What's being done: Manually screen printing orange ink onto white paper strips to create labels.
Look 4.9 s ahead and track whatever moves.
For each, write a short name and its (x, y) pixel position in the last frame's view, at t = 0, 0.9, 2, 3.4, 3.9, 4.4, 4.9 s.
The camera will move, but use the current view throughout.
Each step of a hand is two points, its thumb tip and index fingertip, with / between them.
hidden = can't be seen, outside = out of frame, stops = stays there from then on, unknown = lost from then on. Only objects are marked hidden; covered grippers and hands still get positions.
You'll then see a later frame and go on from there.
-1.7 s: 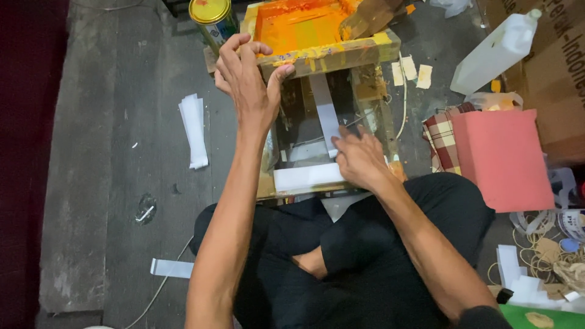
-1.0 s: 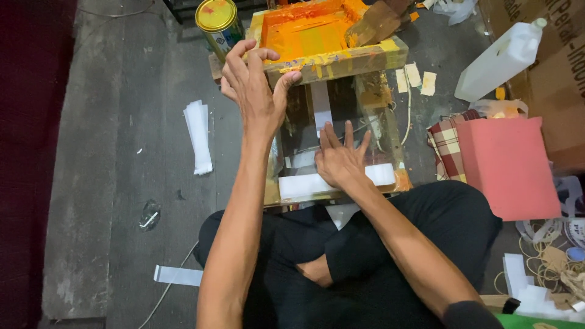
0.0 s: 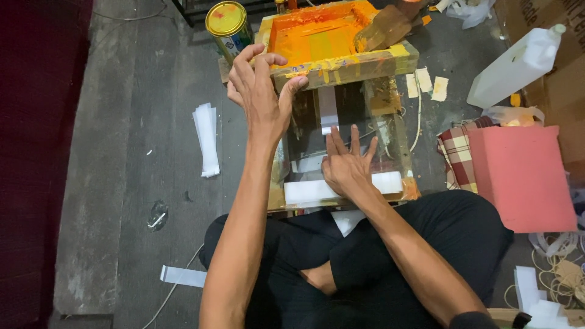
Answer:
wooden screen printing frame with orange ink: (331, 43) (330, 44) (328, 44) (335, 74) (326, 83) stops
wooden squeegee: (385, 28) (385, 28) (385, 28) (385, 28) (385, 28) (385, 28) (335, 91)
left hand: (308, 74)/(283, 61) (307, 75)/(284, 64) (306, 74)/(283, 62) (320, 135)/(304, 121) (316, 157)/(305, 143) (317, 156)/(306, 143) (325, 105)/(305, 66)
right hand: (325, 161)/(330, 134) (328, 162)/(331, 140) (329, 160)/(329, 141) (351, 179)/(340, 171) (353, 173)/(344, 163) (359, 152)/(353, 140) (347, 103)/(347, 91)

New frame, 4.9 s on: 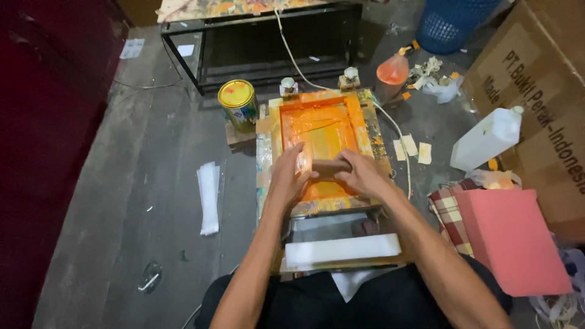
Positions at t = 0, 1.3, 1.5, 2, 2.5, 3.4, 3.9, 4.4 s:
wooden squeegee: (329, 167) (324, 217) (327, 229) (326, 182) (317, 120) (323, 214) (323, 149) (315, 132)
left hand: (320, 176)/(303, 144) (306, 200)/(314, 190) (305, 205)/(313, 193) (303, 183)/(312, 177) (299, 144)/(307, 139) (301, 205)/(310, 197) (303, 164)/(312, 156) (298, 153)/(307, 147)
right hand: (338, 175)/(338, 165) (334, 200)/(330, 196) (337, 206)/(332, 196) (335, 184)/(333, 176) (326, 142)/(325, 137) (330, 205)/(330, 200) (331, 162)/(328, 154) (325, 152)/(320, 145)

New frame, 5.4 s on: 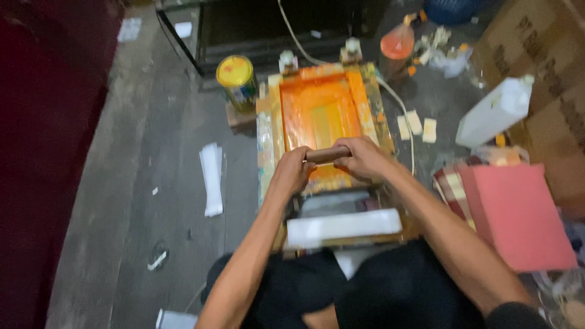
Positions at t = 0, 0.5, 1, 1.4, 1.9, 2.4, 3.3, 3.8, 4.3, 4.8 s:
wooden squeegee: (327, 154) (320, 110) (322, 142) (329, 163) (330, 172) (326, 118) (327, 156) (331, 165) (322, 106) (323, 135)
left hand: (310, 166)/(314, 158) (303, 118)/(311, 109) (302, 149)/(311, 143) (309, 170)/(317, 162) (307, 179)/(315, 173) (307, 127)/(315, 120) (306, 163)/(315, 155) (308, 173)/(317, 170) (301, 112)/(311, 105) (301, 141)/(311, 134)
right hand: (338, 166)/(336, 161) (332, 112)/(323, 107) (334, 146)/(327, 142) (338, 171)/(335, 165) (344, 179)/(341, 177) (341, 121)/(330, 117) (338, 164)/(335, 158) (345, 173)/(339, 168) (337, 108)/(324, 102) (333, 139)/(325, 133)

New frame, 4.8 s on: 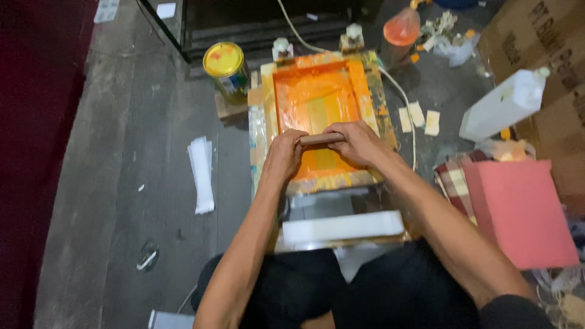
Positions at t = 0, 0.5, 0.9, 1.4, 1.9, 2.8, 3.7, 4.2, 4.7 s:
wooden squeegee: (322, 140) (327, 175) (326, 157) (318, 100) (322, 155) (327, 149) (322, 151) (326, 170) (315, 121)
left hand: (297, 146)/(309, 137) (303, 180)/(313, 173) (304, 169)/(314, 160) (296, 108)/(306, 98) (297, 160)/(309, 153) (305, 157)/(312, 158) (298, 158)/(308, 149) (307, 179)/(310, 174) (292, 129)/(298, 118)
right hand: (333, 145)/(324, 138) (339, 185)/(339, 183) (341, 164)/(341, 164) (333, 101)/(320, 96) (333, 164)/(327, 157) (340, 157)/(331, 148) (334, 158)/(325, 152) (336, 180)/(334, 171) (330, 128)/(320, 117)

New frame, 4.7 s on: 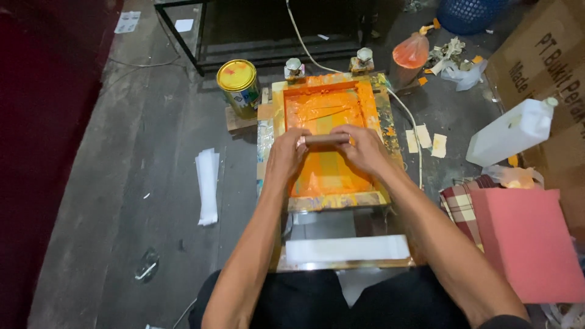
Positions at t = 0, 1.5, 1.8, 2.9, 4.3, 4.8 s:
wooden squeegee: (326, 140) (326, 181) (326, 149) (334, 180) (325, 117) (325, 144)
left hand: (303, 146)/(309, 136) (302, 187)/(310, 182) (302, 156)/(312, 147) (309, 186)/(317, 178) (304, 125)/(310, 116) (303, 150)/(313, 143)
right hand: (341, 147)/(331, 136) (340, 190)/(336, 181) (341, 155)/(334, 145) (350, 187)/(341, 179) (342, 120)/(336, 113) (342, 146)/(334, 140)

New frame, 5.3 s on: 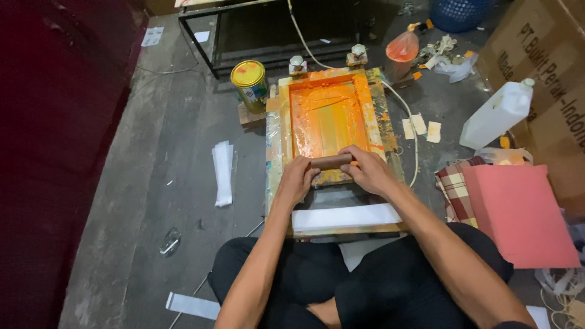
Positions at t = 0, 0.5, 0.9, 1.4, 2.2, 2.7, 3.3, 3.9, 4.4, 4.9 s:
wooden squeegee: (331, 162) (335, 159) (331, 151) (316, 105) (332, 161) (329, 138) (325, 114) (330, 155) (329, 154) (325, 153)
left hand: (316, 169)/(316, 166) (322, 167)/(321, 163) (314, 159)/(317, 151) (297, 114)/(304, 105) (310, 168)/(319, 164) (310, 146)/(317, 140) (306, 118)/(315, 112) (309, 162)/(317, 157) stops
right hand: (346, 165)/(341, 158) (348, 165)/(345, 155) (349, 155)/(343, 143) (331, 107)/(326, 100) (350, 164)/(343, 161) (347, 142)/(336, 136) (343, 117)/(332, 109) (348, 160)/(338, 152) (344, 159)/(341, 150) (343, 157)/(340, 148)

